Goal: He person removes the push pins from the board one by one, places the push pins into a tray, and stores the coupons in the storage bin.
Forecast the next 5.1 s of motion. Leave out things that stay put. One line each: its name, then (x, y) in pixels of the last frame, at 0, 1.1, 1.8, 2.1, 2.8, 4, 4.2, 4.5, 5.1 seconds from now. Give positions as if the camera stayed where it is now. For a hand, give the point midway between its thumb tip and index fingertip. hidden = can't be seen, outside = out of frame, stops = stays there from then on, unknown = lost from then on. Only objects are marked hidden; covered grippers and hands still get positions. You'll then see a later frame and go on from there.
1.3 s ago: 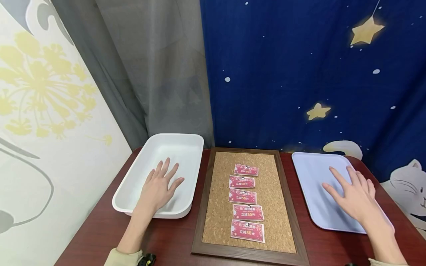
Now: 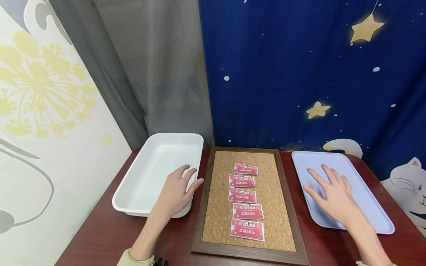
left hand: (195, 176) (218, 193) (226, 205) (228, 215) (229, 221) stops
right hand: (304, 179) (278, 189) (263, 200) (256, 210) (245, 224) stops

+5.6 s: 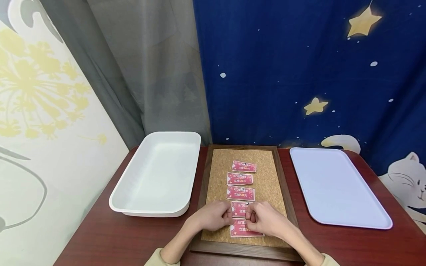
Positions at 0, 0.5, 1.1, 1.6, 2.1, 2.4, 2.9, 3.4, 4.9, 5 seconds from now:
pink coupon: (246, 229) (246, 228) (246, 227) (241, 219) (232, 205) (226, 198) (213, 184) (197, 175) (161, 175) (161, 176)
metal push pin: (246, 221) (247, 220) (251, 214) (261, 200) (272, 190) (280, 188) (291, 183) (305, 182) (341, 184) (341, 184)
right hand: (245, 223) (246, 222) (249, 216) (259, 203) (271, 193) (278, 190) (290, 185) (303, 182) (339, 185) (341, 185)

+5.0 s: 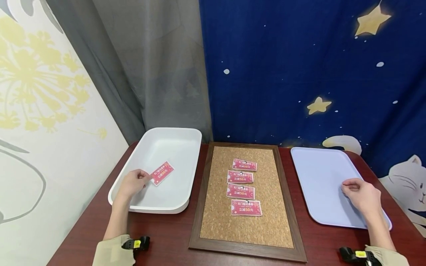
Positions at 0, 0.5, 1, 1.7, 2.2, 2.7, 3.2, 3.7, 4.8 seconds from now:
left hand: (145, 179) (144, 183) (143, 182) (146, 175) (159, 172) (172, 171) (186, 174) (205, 178) (231, 200)
right hand: (342, 186) (343, 188) (343, 188) (339, 182) (324, 178) (308, 176) (294, 176) (277, 180) (246, 200)

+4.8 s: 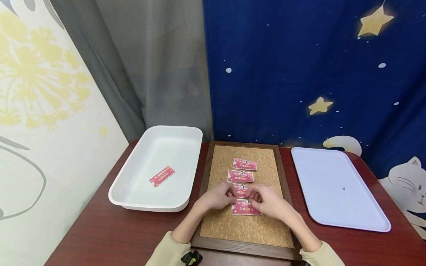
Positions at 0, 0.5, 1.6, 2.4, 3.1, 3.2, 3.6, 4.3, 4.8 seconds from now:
pink coupon: (246, 208) (245, 208) (245, 208) (244, 208) (239, 199) (237, 196) (230, 189) (212, 178) (196, 173)
metal push pin: (248, 200) (248, 201) (246, 201) (246, 201) (255, 188) (259, 186) (270, 180) (296, 178) (316, 180)
left hand: (232, 199) (230, 202) (230, 203) (230, 201) (223, 192) (221, 189) (214, 182) (195, 175) (178, 172)
right hand: (246, 200) (245, 202) (244, 203) (245, 203) (254, 191) (257, 189) (268, 182) (294, 179) (313, 181)

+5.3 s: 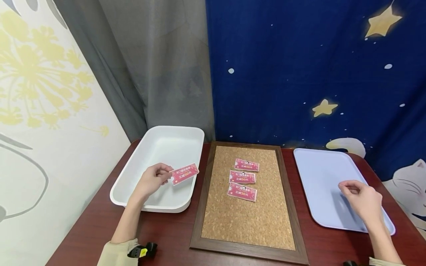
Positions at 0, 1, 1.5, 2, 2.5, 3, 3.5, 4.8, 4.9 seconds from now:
pink coupon: (184, 174) (165, 171) (158, 170) stops
metal push pin: (339, 185) (353, 193) stops
left hand: (167, 174) (149, 171) (141, 171) (141, 173) (141, 171) (149, 165) (168, 164) (212, 173) (215, 173)
right hand: (339, 187) (356, 194) (355, 195) (356, 195) (360, 196) (352, 191) (333, 183) (284, 177) (280, 177)

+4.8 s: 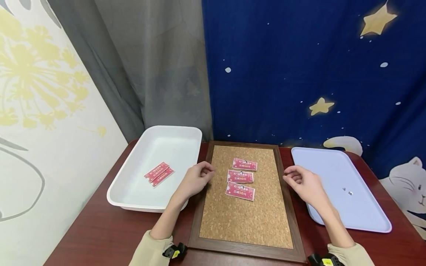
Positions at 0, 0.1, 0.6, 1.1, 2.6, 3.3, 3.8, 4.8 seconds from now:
metal push pin: (241, 187) (241, 187) (241, 187) (241, 187) (241, 187) (241, 186) (241, 186) (255, 180)
left hand: (210, 172) (213, 173) (222, 175) (225, 179) (226, 184) (226, 184) (226, 184) (224, 179)
right hand: (282, 176) (278, 176) (258, 178) (242, 185) (240, 188) (240, 189) (240, 189) (253, 182)

